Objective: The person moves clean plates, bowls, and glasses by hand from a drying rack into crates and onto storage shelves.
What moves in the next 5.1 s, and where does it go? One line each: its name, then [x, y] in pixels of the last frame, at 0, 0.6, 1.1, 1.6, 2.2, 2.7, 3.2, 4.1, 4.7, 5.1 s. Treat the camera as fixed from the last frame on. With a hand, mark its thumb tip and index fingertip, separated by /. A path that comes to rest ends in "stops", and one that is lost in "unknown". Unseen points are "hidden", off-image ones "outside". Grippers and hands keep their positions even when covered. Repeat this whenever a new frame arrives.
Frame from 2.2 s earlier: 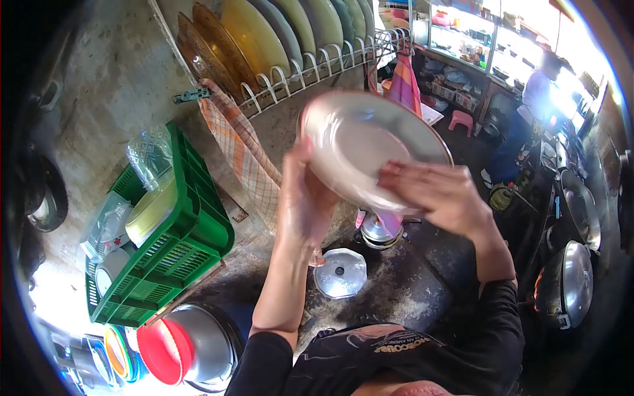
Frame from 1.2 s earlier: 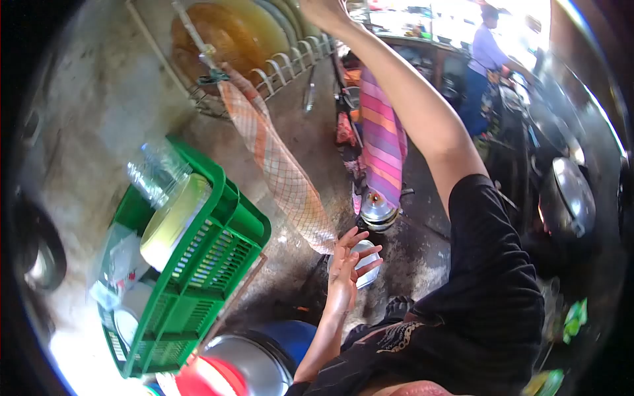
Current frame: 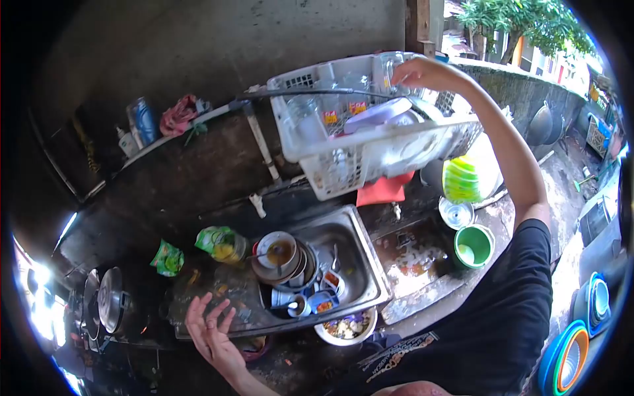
lavender plastic plate: [378, 115] [393, 106] [389, 102] [405, 104] [412, 93] [414, 96] [309, 71] outside hidden hidden
clear textured glass plate: hidden [434, 114] [431, 103] [428, 88] [419, 78] [415, 70] [416, 40] hidden hidden hidden
left hand: [208, 322]/[194, 298] [381, 121]/[377, 108] [368, 102]/[371, 98] [381, 109]/[387, 104] [393, 87]/[407, 78] [391, 103]/[406, 87] [229, 47]/outside unknown
right hand: [408, 86]/[394, 81] [427, 110]/[419, 98] [424, 76]/[421, 76] [427, 71]/[427, 67] [423, 67]/[422, 63] [425, 59]/[425, 55] [457, 24]/[454, 7] unknown

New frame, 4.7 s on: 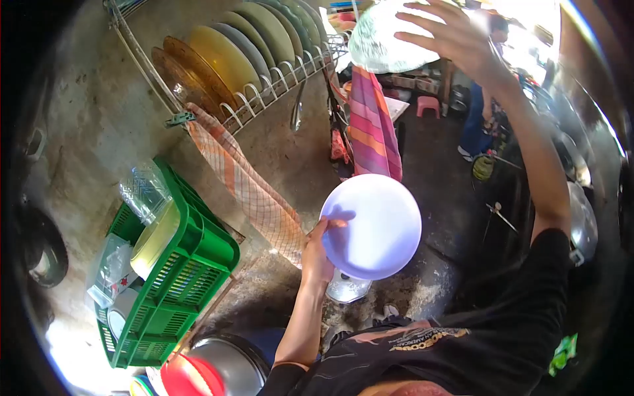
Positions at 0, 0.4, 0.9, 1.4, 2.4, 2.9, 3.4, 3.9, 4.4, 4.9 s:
lavender plastic plate: [371, 226] [352, 238] [77, 248] [131, 240] [126, 258] [141, 235] [141, 235] hidden hidden hidden
clear textured glass plate: [392, 38] [336, 13] [315, 18] [324, 20] [203, 63] hidden hidden hidden hidden hidden
clear ribbed plastic container: [145, 192] [145, 192] [145, 192] [145, 192] [149, 192] [137, 203] hidden hidden hidden hidden
left hand: [322, 219]/[342, 226] [318, 253]/[321, 238] [63, 302]/[43, 280] [114, 274]/[123, 253] [117, 300]/[124, 286] [108, 290]/[116, 270] outside unknown
right hand: [433, 46]/[402, 30] [351, 6]/[328, 2] [314, 19]/[300, 10] [324, 10]/[310, 1] [118, 199]/[137, 170] [100, 209]/[126, 168] outside unknown

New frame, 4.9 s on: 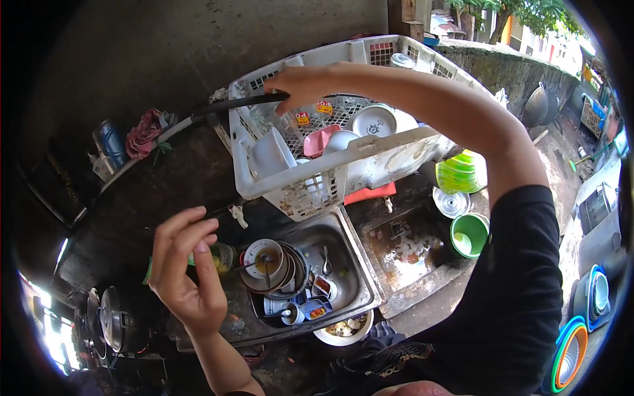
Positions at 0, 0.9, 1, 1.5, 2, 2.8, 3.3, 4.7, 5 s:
long black-handled metal ladle: [282, 97] hidden hidden [603, 270] hidden hidden hidden hidden hidden
left hand: [194, 241]/[208, 223] [609, 275]/[597, 247] unknown

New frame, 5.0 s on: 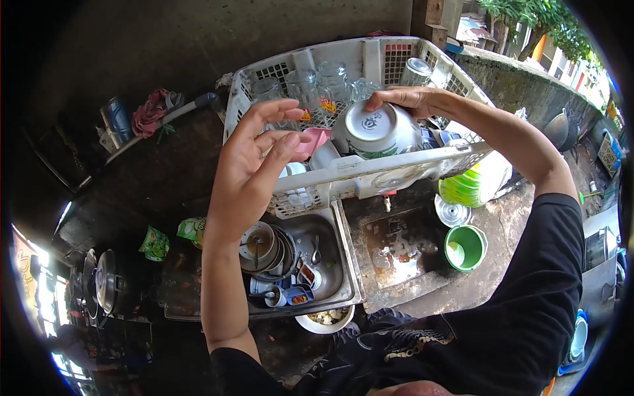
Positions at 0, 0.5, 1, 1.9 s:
white bowl with rooster pattern: [374, 129] [359, 73] [249, 179] outside
left hand: [294, 136]/[297, 103] [292, 109]/[298, 99] [183, 240]/[214, 175] outside
right hand: [368, 107]/[364, 117] [376, 29]/[363, 39] [386, 31]/[312, 37] outside

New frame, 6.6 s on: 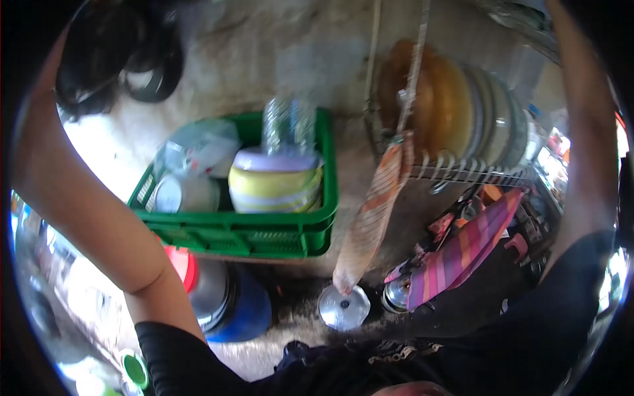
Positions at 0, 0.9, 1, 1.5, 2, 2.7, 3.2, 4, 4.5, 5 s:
right hand: outside [536, 260]/[533, 250] [454, 350]/[448, 343] unknown

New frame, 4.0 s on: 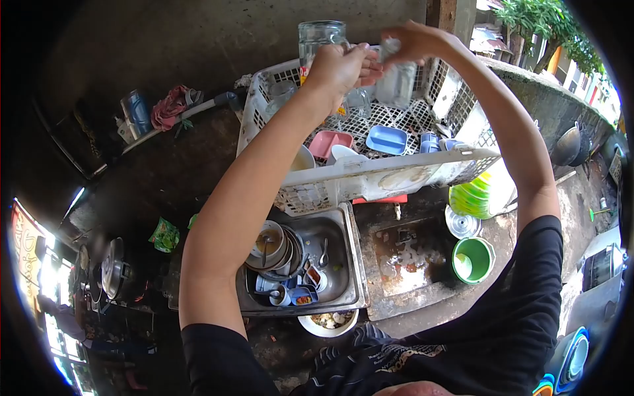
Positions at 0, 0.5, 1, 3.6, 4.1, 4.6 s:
glass mug with orange label: [321, 53] [276, 43] [232, 51] hidden [96, 168] [127, 309]
plain glass mug: [396, 77] [338, 53] [288, 50] hidden [117, 211] [142, 323]
clear glass mug: [359, 101] [359, 101] [356, 89] hidden [120, 142] [123, 275]
glass mug with orange label: [348, 102] [348, 102] [348, 102] hidden [148, 160] [145, 282]
glass mug with orange label: [316, 103] [316, 103] [316, 103] hidden [139, 161] [143, 297]
clear faceted glass mug: [287, 117] [287, 117] [287, 117] [287, 117] [280, 109] [308, 95]
left hand: [370, 41]/[379, 61] [317, 22]/[312, 37] [297, 23]/[301, 36] unknown
right hand: [389, 65]/[385, 41] [322, 11]/[342, 18] [353, 85]/[343, 62] unknown

